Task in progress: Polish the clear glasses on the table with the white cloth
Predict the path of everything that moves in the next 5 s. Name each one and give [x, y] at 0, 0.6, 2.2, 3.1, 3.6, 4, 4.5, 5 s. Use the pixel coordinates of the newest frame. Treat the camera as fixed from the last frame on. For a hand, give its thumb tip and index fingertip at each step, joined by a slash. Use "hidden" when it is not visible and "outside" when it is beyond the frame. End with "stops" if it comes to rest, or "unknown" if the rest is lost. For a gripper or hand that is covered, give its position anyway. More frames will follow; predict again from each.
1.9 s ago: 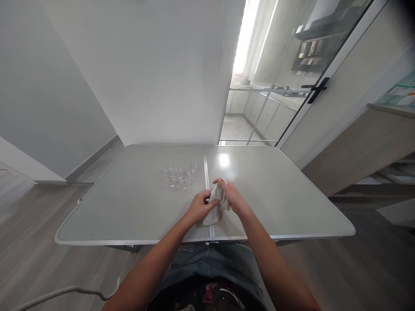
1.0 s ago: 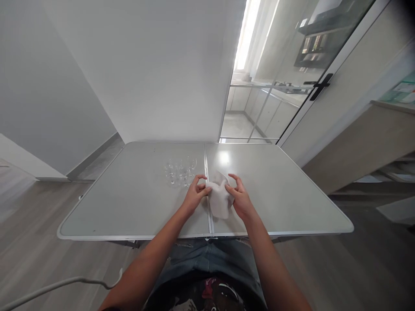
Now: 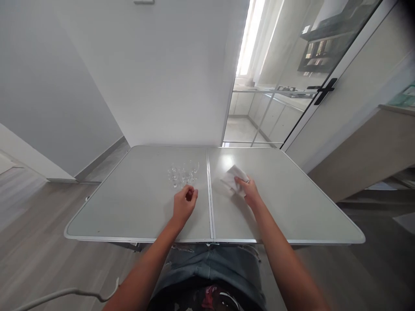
white cloth: [234, 179] [236, 176] [226, 194] [224, 195] [224, 191] stops
clear stemmed glass: [187, 180] [187, 180] [218, 195] [219, 196] [219, 192] stops
left hand: [199, 191]/[197, 194] [195, 183]/[187, 179] [218, 203]/[217, 188] [218, 204]/[218, 189] [217, 202]/[216, 188] stops
right hand: [236, 178]/[237, 177] [242, 173]/[241, 172] [231, 204]/[233, 205] [228, 200]/[230, 198] [233, 200]/[233, 206] [231, 194]/[234, 191] [226, 197]/[231, 198] [230, 190]/[234, 191]

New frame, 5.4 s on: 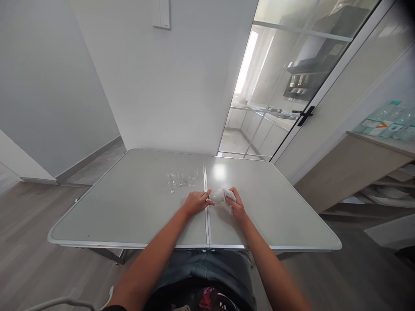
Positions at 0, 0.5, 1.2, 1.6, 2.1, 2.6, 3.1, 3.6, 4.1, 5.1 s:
white cloth: [225, 197] [222, 198] [225, 195] [221, 198] [222, 197] [224, 194] [222, 189] [219, 189] [222, 181] [215, 183]
clear stemmed glass: [217, 196] [217, 198] [218, 195] [216, 198] [216, 197] [215, 193] [211, 192] [213, 188] [213, 191] [211, 186]
left hand: [213, 203]/[212, 191] [213, 204]/[212, 193] [213, 202]/[212, 191] [212, 204]/[212, 193] [213, 203]/[212, 193] [214, 200]/[213, 193] [207, 192]/[210, 200] [210, 192]/[210, 199] [209, 193]/[208, 202] [207, 189]/[207, 197]
right hand: [228, 196]/[230, 197] [225, 199]/[229, 201] [228, 198]/[230, 199] [225, 201]/[229, 201] [225, 200]/[230, 202] [231, 194]/[227, 190] [227, 189]/[221, 190] [225, 188]/[218, 189] [215, 199]/[212, 185] [220, 185]/[215, 179]

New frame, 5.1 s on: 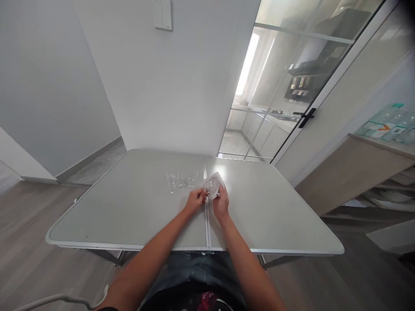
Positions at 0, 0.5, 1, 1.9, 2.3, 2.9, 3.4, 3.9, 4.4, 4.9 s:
white cloth: [215, 185] [215, 181] [219, 190] [215, 182] [218, 186] [215, 194] [207, 200] [212, 207] [216, 205] [213, 198]
clear stemmed glass: [211, 187] [207, 190] [216, 193] [216, 191] [215, 191] [207, 191] [202, 191] [201, 191] [203, 193] [200, 190]
left hand: [207, 191]/[207, 199] [206, 195]/[204, 203] [210, 196]/[209, 205] [205, 195]/[204, 202] [211, 197]/[209, 205] [210, 195]/[210, 192] [206, 193]/[205, 190] [208, 196]/[205, 187] [206, 196]/[209, 190] [205, 193]/[201, 184]
right hand: [220, 187]/[215, 181] [205, 194]/[199, 188] [220, 182]/[218, 187] [203, 194]/[198, 188] [219, 178]/[218, 185] [219, 186]/[214, 187] [210, 195]/[207, 194] [210, 202]/[211, 198] [216, 200]/[212, 198] [208, 199]/[210, 199]

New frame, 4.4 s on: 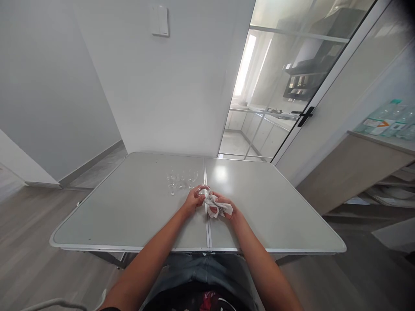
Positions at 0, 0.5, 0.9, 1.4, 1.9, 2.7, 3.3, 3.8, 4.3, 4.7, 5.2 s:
white cloth: [216, 205] [212, 198] [213, 203] [210, 197] [211, 203] [212, 203] [210, 202] [211, 203] [211, 204] [207, 203] [213, 207]
left hand: [205, 197]/[208, 190] [205, 194]/[201, 185] [203, 193]/[203, 187] [204, 191]/[199, 183] [203, 191]/[203, 185] [203, 193]/[204, 185] [204, 192]/[200, 182] [203, 192]/[201, 183] [204, 192]/[203, 184] [205, 192]/[202, 183] [203, 193]/[205, 186]
right hand: [216, 200]/[212, 199] [208, 200]/[210, 200] [211, 195]/[209, 196] [207, 199]/[207, 200] [209, 196]/[208, 196] [211, 194]/[211, 195] [206, 202]/[208, 200] [208, 199]/[210, 198] [209, 199]/[210, 197] [204, 202]/[213, 202] [210, 197]/[206, 196]

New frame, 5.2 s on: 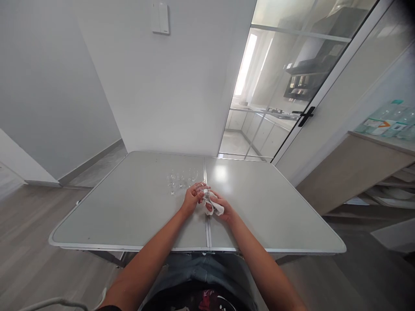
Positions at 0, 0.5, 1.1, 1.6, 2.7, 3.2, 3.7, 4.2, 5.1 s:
white cloth: [213, 206] [210, 204] [210, 202] [215, 206] [222, 190] [211, 193] [210, 194] stops
clear stemmed glass: [201, 191] [200, 190] [199, 190] [203, 192] [200, 189] [194, 187] stops
left hand: [203, 192]/[206, 185] [204, 192]/[204, 184] [205, 192]/[202, 183] [205, 197]/[209, 188] [207, 193]/[200, 184] [203, 189]/[196, 183] stops
right hand: [210, 197]/[206, 195] [206, 200]/[210, 200] [206, 200]/[215, 200] [213, 198]/[208, 195] [229, 184]/[225, 184] [216, 188]/[210, 185] [214, 190]/[209, 188] [212, 189]/[208, 189] [211, 191]/[208, 194]

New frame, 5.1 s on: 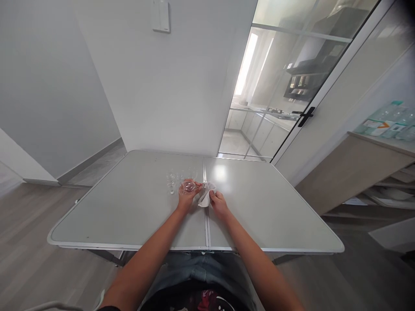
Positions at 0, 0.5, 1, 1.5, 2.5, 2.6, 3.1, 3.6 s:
white cloth: [207, 194] [207, 195] [208, 194] [207, 194] [208, 194] [207, 196] [210, 202] [214, 199]

